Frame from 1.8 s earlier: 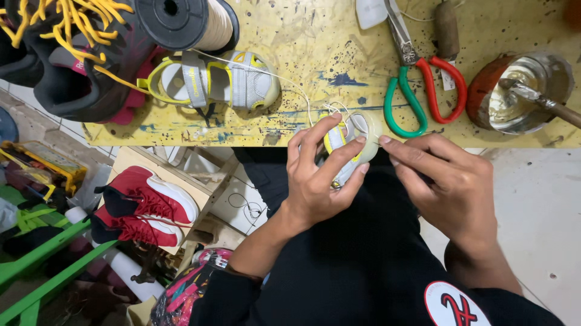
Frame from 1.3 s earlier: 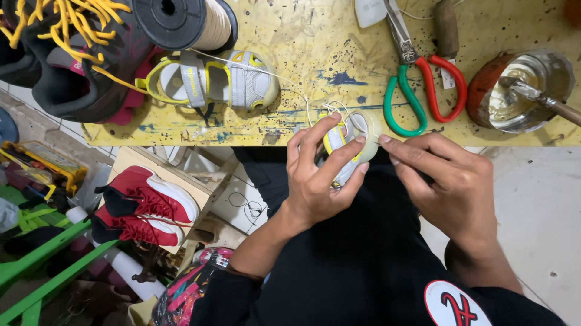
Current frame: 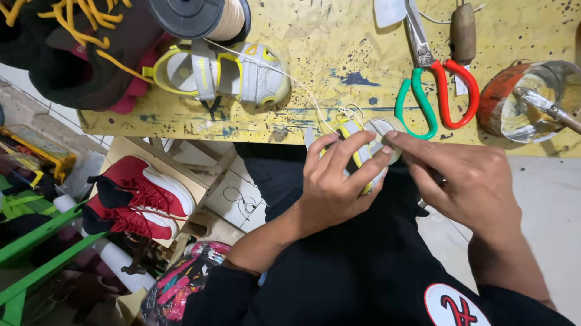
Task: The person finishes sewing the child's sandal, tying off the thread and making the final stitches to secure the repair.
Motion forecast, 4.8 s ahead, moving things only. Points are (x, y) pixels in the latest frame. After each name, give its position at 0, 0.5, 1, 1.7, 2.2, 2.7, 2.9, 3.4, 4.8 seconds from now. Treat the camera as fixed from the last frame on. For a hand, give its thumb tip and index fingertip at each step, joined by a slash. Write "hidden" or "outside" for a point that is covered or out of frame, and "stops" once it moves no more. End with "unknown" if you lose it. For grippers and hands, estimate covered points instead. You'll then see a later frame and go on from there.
grey and yellow child's sandal: (361, 152) (363, 150) (362, 150) (365, 150) (363, 166) (363, 174) (359, 147) (361, 169) (355, 165)
cream sewing thread: (318, 110) (318, 110) (318, 110) (318, 110) (318, 110) (375, 158) (314, 138) (313, 120) (307, 111)
hooked stitching awl: (404, 156) (405, 155) (402, 152) (403, 152) (404, 162) (395, 152) (396, 152) (391, 141) hidden
left hand: (381, 164)/(389, 152) (383, 162)/(390, 149) (382, 164)/(388, 152) (384, 162)/(394, 151) (365, 147)/(374, 129) (365, 158)/(360, 158) (372, 195)/(378, 195) (370, 145)/(371, 143) (364, 143)/(373, 139)
right hand: (412, 151)/(392, 136) (407, 149)/(393, 134) (406, 143)/(392, 135) (405, 142)/(393, 134) (394, 159)/(398, 154) (398, 158)/(402, 151) (400, 158)/(405, 152) (402, 147)/(407, 147) (402, 133)/(399, 131)

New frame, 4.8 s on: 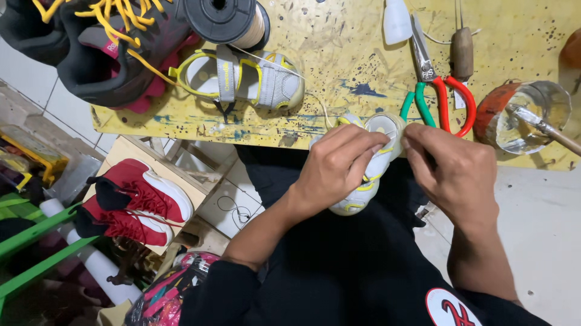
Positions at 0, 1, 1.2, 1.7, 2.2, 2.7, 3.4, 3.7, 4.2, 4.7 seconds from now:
grey and yellow child's sandal: (368, 166) (380, 160) (381, 162) (381, 165) (383, 165) (380, 167) (378, 166) (373, 176) (376, 180) (376, 180)
cream sewing thread: (325, 113) (432, 135) (430, 135) (439, 132) (427, 134) (427, 135) (392, 134) (409, 152) (401, 170) (432, 145)
left hand: (377, 145)/(385, 141) (410, 151)/(397, 134) (412, 155)/(389, 148) (409, 153)/(387, 148) (409, 158)/(391, 146) (408, 160)/(370, 163) (403, 156)/(370, 153) (384, 147)/(363, 162) (380, 147)/(361, 169) (381, 144)/(361, 169)
right hand: (409, 139)/(407, 137) (451, 144)/(445, 143) (440, 140)/(434, 141) (449, 132)/(441, 134) (444, 133)/(432, 133) (442, 133)/(436, 134) (420, 182)/(418, 150) (411, 206)/(407, 161) (415, 214)/(410, 179) unknown

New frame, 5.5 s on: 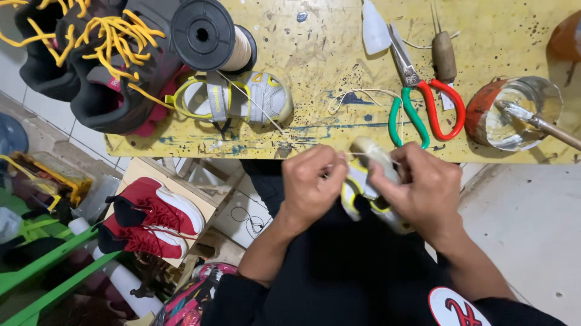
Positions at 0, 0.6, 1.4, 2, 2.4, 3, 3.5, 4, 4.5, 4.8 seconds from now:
grey and yellow child's sandal: (370, 184) (365, 184) (365, 187) (370, 185) (366, 188) (367, 186) (351, 179) (354, 165) (352, 151) (337, 154)
cream sewing thread: (354, 154) (363, 164) (370, 146) (374, 138) (370, 136) (370, 133) (370, 147) (381, 139) (379, 121) (366, 116)
left hand: (340, 154)/(331, 176) (338, 168)/(337, 180) (371, 160)/(367, 163) (379, 163)/(374, 160) (377, 163)/(382, 162) (377, 159)/(383, 158) (327, 162)/(307, 148) (365, 179)/(359, 155) (363, 176)/(349, 127) (347, 175)/(314, 123)
right hand: (373, 163)/(396, 167) (372, 165)/(390, 188) (367, 179)/(390, 155) (376, 179)/(400, 176) (375, 178)/(395, 179) (378, 175)/(400, 172) (368, 165)/(390, 160) (409, 161)/(419, 141) (383, 160)/(384, 126) (369, 150)/(363, 120)

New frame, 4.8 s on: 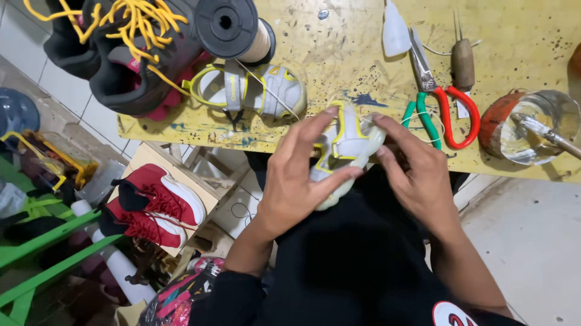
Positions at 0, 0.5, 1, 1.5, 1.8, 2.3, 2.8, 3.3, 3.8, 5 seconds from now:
grey and yellow child's sandal: (348, 149) (354, 144) (362, 148) (364, 152) (365, 153) (365, 154) stops
hooked stitching awl: hidden hidden (404, 157) (405, 162) (406, 163) (406, 165) (414, 169) (411, 168) stops
left hand: (357, 170)/(328, 115) (368, 169)/(368, 140) (378, 180)/(377, 149) (382, 182)/(384, 156) (384, 182)/(383, 157) (385, 182)/(385, 158) (389, 181)/(391, 160) (388, 180)/(390, 158) (386, 180)/(386, 157) (390, 180)/(392, 159)
right hand: (380, 149)/(376, 119) (384, 160)/(387, 124) (411, 172)/(405, 157) (413, 173)/(406, 163) (413, 172)/(405, 163) (416, 173)/(406, 166) (424, 174)/(413, 166) (421, 172)/(413, 167) (418, 173)/(409, 165) (422, 169)/(412, 164)

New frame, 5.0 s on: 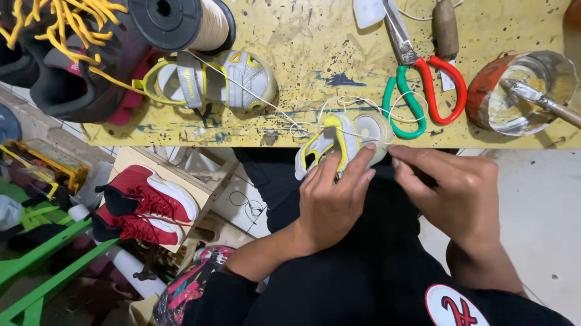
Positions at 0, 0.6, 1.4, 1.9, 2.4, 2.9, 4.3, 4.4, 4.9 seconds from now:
grey and yellow child's sandal: (347, 145) (346, 145) (343, 144) (352, 168) (351, 164) stops
cream sewing thread: (355, 98) (355, 98) (355, 98) (371, 111) (373, 128) (353, 104) (392, 123) (390, 142) (389, 113)
hooked stitching awl: (390, 152) (393, 147) (394, 147) (390, 150) (382, 137) hidden hidden hidden hidden
left hand: (370, 169)/(371, 146) (371, 168)/(374, 148) (366, 172)/(370, 150) (355, 151)/(347, 152) (356, 140)/(361, 135) (360, 139)/(361, 132) (379, 151)/(364, 133) (379, 150)/(364, 133) (357, 131)/(356, 130)
right hand: (405, 153)/(393, 149) (394, 149)/(385, 134) (389, 152)/(387, 132) (387, 154)/(390, 153) (391, 148)/(400, 147) (387, 142)/(395, 139) (423, 146)/(419, 147) (410, 174)/(404, 153) (394, 156)/(407, 112)

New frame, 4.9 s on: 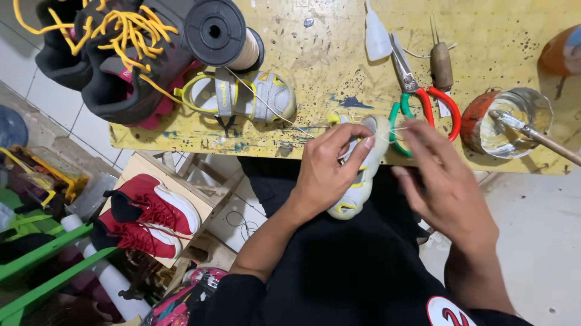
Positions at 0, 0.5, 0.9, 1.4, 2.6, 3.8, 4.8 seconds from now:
grey and yellow child's sandal: (360, 169) (361, 169) (353, 168) (363, 168) (358, 171) (351, 171) (363, 151)
cream sewing thread: (395, 131) (427, 135) (380, 141) (320, 128) (368, 131) (371, 110) (393, 150)
left hand: (370, 141)/(368, 141) (361, 134)/(369, 137) (349, 131)/(363, 128) (247, 102)/(260, 104) (351, 141)/(352, 137) (362, 144)/(368, 141) (368, 174)/(359, 148)
right hand: (400, 167)/(412, 129) (491, 184)/(539, 173) (360, 155)/(386, 155) (374, 152)/(405, 180) (358, 162)/(375, 153) (356, 163)/(386, 178) (386, 168)/(402, 164)

